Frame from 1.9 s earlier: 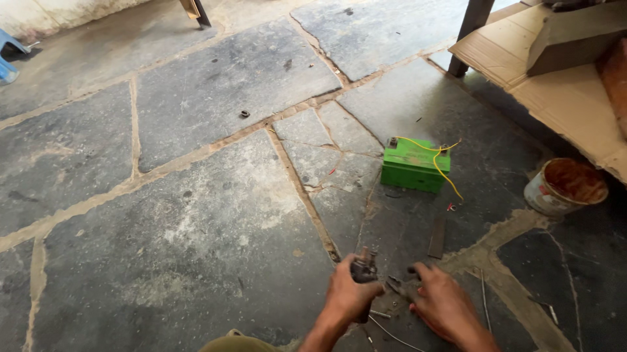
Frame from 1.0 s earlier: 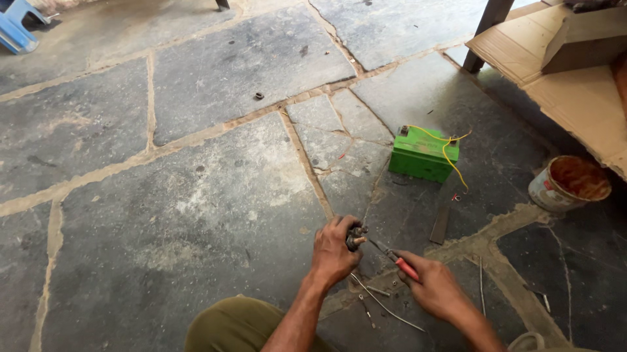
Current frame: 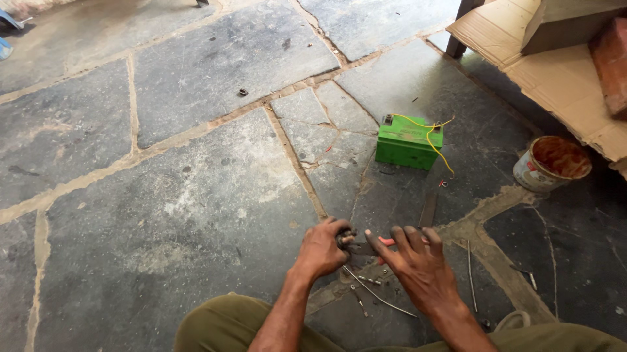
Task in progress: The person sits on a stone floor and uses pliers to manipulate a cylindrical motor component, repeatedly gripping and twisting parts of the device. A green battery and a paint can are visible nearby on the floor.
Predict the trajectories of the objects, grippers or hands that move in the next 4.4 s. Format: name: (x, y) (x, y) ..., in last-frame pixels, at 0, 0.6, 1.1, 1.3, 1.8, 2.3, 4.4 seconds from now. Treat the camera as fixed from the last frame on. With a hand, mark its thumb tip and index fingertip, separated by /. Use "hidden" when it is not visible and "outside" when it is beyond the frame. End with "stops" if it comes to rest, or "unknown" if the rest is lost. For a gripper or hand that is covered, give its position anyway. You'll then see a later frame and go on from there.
black cylindrical motor component: (344, 239) (335, 223) (340, 228) (342, 241) (333, 249) (369, 256) hidden
red-handled pliers: (373, 248) (374, 244) (372, 247) (381, 250) (405, 265) (428, 258) (428, 258)
left hand: (345, 249)/(349, 231) (348, 231)/(339, 212) (348, 239)/(347, 219) (350, 259)/(353, 239) (340, 235)/(342, 234) (368, 263)/(369, 248) (347, 273)/(331, 249)
right hand: (388, 256)/(372, 232) (389, 262)/(377, 229) (382, 259)/(372, 227) (393, 257)/(372, 231) (409, 273)/(417, 264) (367, 260)/(373, 255) (338, 256)/(340, 248)

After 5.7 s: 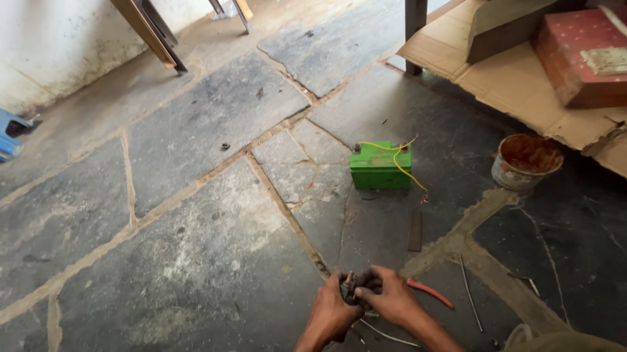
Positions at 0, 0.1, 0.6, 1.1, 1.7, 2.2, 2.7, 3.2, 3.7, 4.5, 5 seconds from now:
black cylindrical motor component: (351, 291) (351, 290) (336, 292) (312, 272) (311, 268) (291, 269) (292, 266) (293, 266) (300, 269) (303, 253) (302, 253)
red-handled pliers: (415, 286) (415, 286) (415, 286) (415, 286) (374, 268) (349, 280) (327, 282) (341, 282) (351, 281) (349, 263) (338, 266)
left hand: (365, 303)/(348, 282) (363, 303)/(348, 279) (334, 277)/(339, 273) (305, 244)/(318, 248) (315, 255)/(314, 252) (318, 255)/(321, 257) (349, 269)/(339, 260) (312, 258)/(295, 247) (321, 250)/(307, 233) (325, 252)/(310, 238) (327, 252)/(308, 238)
right hand: (357, 290)/(359, 286) (358, 290)/(358, 286) (390, 299)/(386, 290) (396, 291)/(406, 271) (372, 275)/(373, 263) (355, 295)/(348, 274) (332, 282)/(339, 273) (337, 283)/(349, 284) (337, 288)/(353, 283) (368, 284)/(369, 257) (354, 287)/(357, 263)

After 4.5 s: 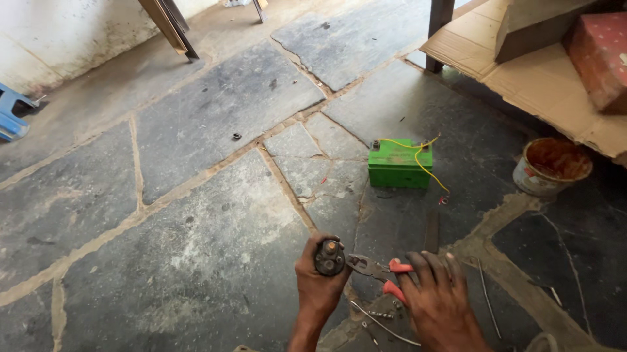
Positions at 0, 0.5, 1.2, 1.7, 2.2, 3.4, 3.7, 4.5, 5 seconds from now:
black cylindrical motor component: (329, 257) (328, 257) (320, 277) (337, 275) (337, 263) (345, 295) (376, 285) (372, 276) (373, 279)
red-handled pliers: (382, 273) (370, 275) (385, 273) (394, 273) (383, 283) (421, 282) (452, 284) hidden hidden
left hand: (353, 258)/(337, 242) (355, 258)/(336, 242) (359, 267)/(342, 244) (366, 277)/(347, 257) (364, 271)/(349, 252) (355, 276)/(351, 274) (386, 302)/(376, 267) (383, 292)/(372, 269) (379, 294)/(373, 270)
right hand: (397, 294)/(398, 266) (382, 297)/(386, 271) (398, 285)/(405, 276) (404, 296)/(403, 273) (393, 299)/(393, 282) (422, 288)/(432, 281) (396, 274)/(392, 271) (395, 285)/(391, 277) (395, 288)/(392, 279)

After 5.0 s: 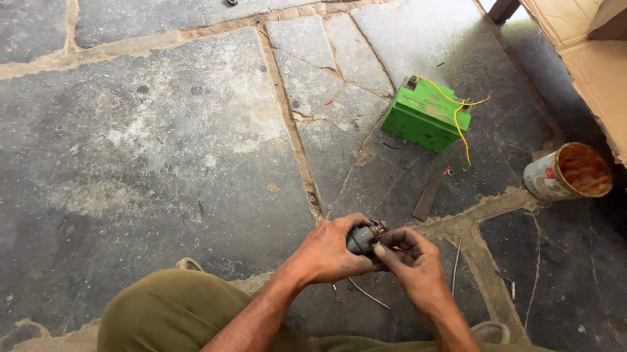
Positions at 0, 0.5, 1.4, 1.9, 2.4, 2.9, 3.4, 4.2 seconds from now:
black cylindrical motor component: (363, 240) (362, 236) (359, 239) (357, 243) (366, 251) (380, 247) (393, 244) (363, 244)
left hand: (374, 263)/(369, 231) (367, 265)/(366, 230) (361, 264)/(366, 239) (358, 270)/(368, 240) (365, 279)/(369, 249) unknown
right hand: (381, 253)/(380, 243) (382, 246)/(388, 219) (376, 248)/(378, 222) (374, 254)/(375, 224) (361, 253)/(363, 232) unknown

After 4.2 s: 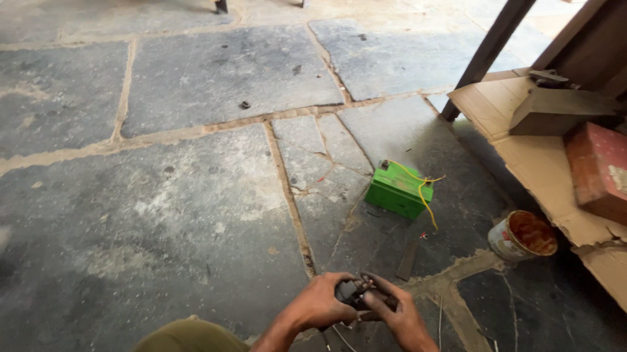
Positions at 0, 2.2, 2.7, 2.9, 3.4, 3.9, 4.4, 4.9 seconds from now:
black cylindrical motor component: (353, 292) hidden hidden hidden (361, 291) (350, 276) (358, 285) (352, 288)

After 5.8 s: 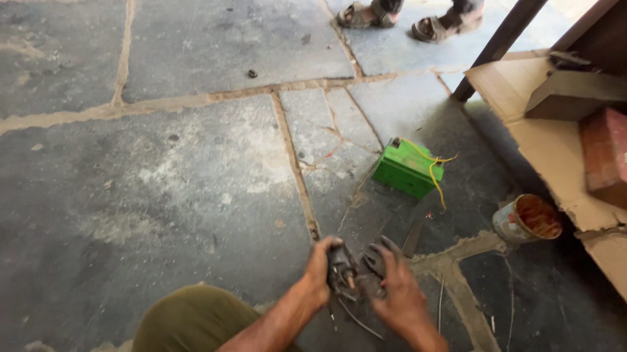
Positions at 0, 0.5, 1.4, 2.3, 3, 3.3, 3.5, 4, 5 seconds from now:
black cylindrical motor component: (342, 270) (321, 235) (319, 224) (323, 228) (323, 225) (326, 225) (324, 234) (322, 232) (324, 224)
red-handled pliers: (408, 285) (386, 288) (402, 280) (383, 292) (378, 293) (379, 294) (380, 306) (385, 309) (393, 286)
left hand: (339, 238)/(351, 250) (312, 208)/(318, 214) (300, 195)/(328, 192) (301, 198)/(338, 192) (302, 198)/(333, 191) (307, 204)/(329, 197) (310, 206)/(330, 203) (305, 201)/(336, 196) (309, 196)/(335, 190)
right hand: (374, 291)/(381, 248) (389, 287)/(405, 274) (358, 305)/(324, 297) (352, 325)/(316, 319) (361, 315)/(344, 312) (357, 310)/(343, 314) (357, 317)/(337, 317) (352, 314)/(327, 312) (352, 309)/(319, 311)

